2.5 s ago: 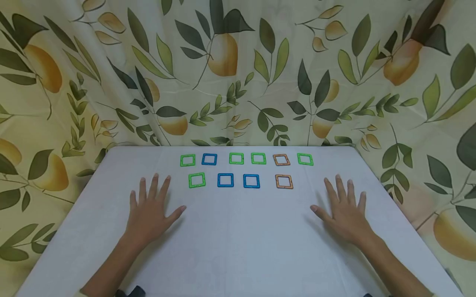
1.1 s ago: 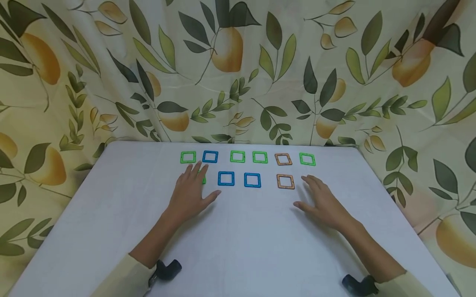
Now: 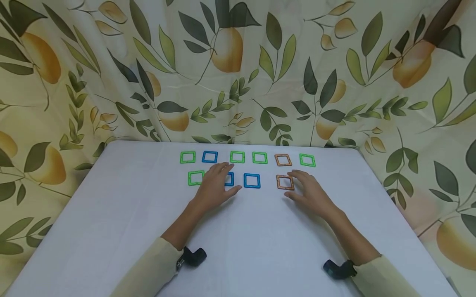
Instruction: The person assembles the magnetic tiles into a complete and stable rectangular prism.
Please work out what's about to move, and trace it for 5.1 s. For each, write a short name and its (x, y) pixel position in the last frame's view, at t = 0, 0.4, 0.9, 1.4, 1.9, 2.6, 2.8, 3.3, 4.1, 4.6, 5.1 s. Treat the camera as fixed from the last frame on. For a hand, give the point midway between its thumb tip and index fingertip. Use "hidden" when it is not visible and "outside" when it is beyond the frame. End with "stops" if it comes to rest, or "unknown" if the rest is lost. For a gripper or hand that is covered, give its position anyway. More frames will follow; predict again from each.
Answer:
orange square magnetic tile: (285, 182) (285, 182) (285, 182) (285, 182) (285, 182) (279, 181) (276, 181) (273, 182) stops
left hand: (246, 175) (255, 174) (262, 176) stops
right hand: (295, 183) (294, 181) (291, 181) (287, 181) (292, 181) (288, 182) (287, 182) (285, 181) (283, 180) unknown

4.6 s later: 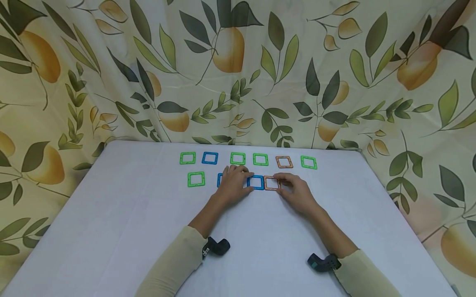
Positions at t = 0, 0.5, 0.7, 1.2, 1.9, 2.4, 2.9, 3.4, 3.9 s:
left hand: (263, 181) (263, 180) (262, 180) (255, 176) (238, 182) (237, 182) (238, 181) (240, 179) (241, 177)

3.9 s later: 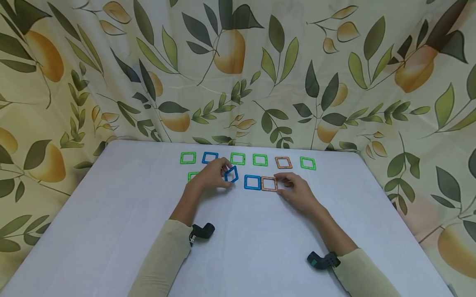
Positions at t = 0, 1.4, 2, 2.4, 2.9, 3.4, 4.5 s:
blue square magnetic tile: (231, 174) (241, 180) stops
left hand: (241, 177) (251, 181) stops
right hand: (284, 184) (281, 186) (279, 185) (279, 185) (279, 185) (280, 185) (312, 162)

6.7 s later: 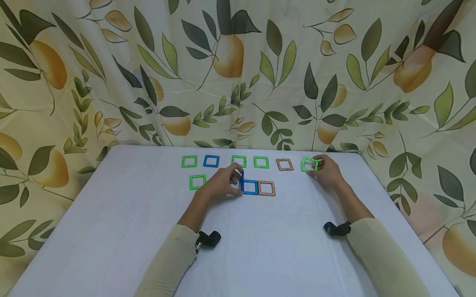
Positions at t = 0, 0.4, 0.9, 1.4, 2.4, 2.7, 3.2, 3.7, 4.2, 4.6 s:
green square magnetic tile: (309, 165) (309, 166) (306, 167) (301, 167) (280, 174) (275, 175) (269, 179) (264, 182) (259, 184) (256, 186)
right hand: (320, 165) (323, 166) (323, 166) (318, 166) (296, 173) (291, 175) (285, 178) (279, 181) (274, 184) (271, 186)

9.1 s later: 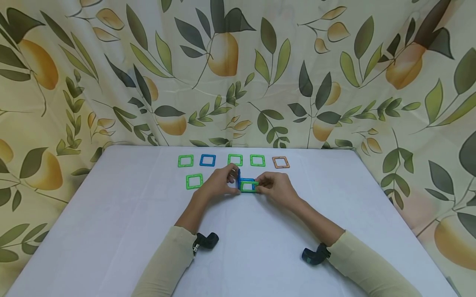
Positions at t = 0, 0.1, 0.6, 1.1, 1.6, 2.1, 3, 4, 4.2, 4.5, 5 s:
right hand: (263, 186) (263, 186) (266, 186) (275, 175) (284, 166) (290, 162) (293, 159) (295, 162) (295, 163) (297, 164) (299, 166)

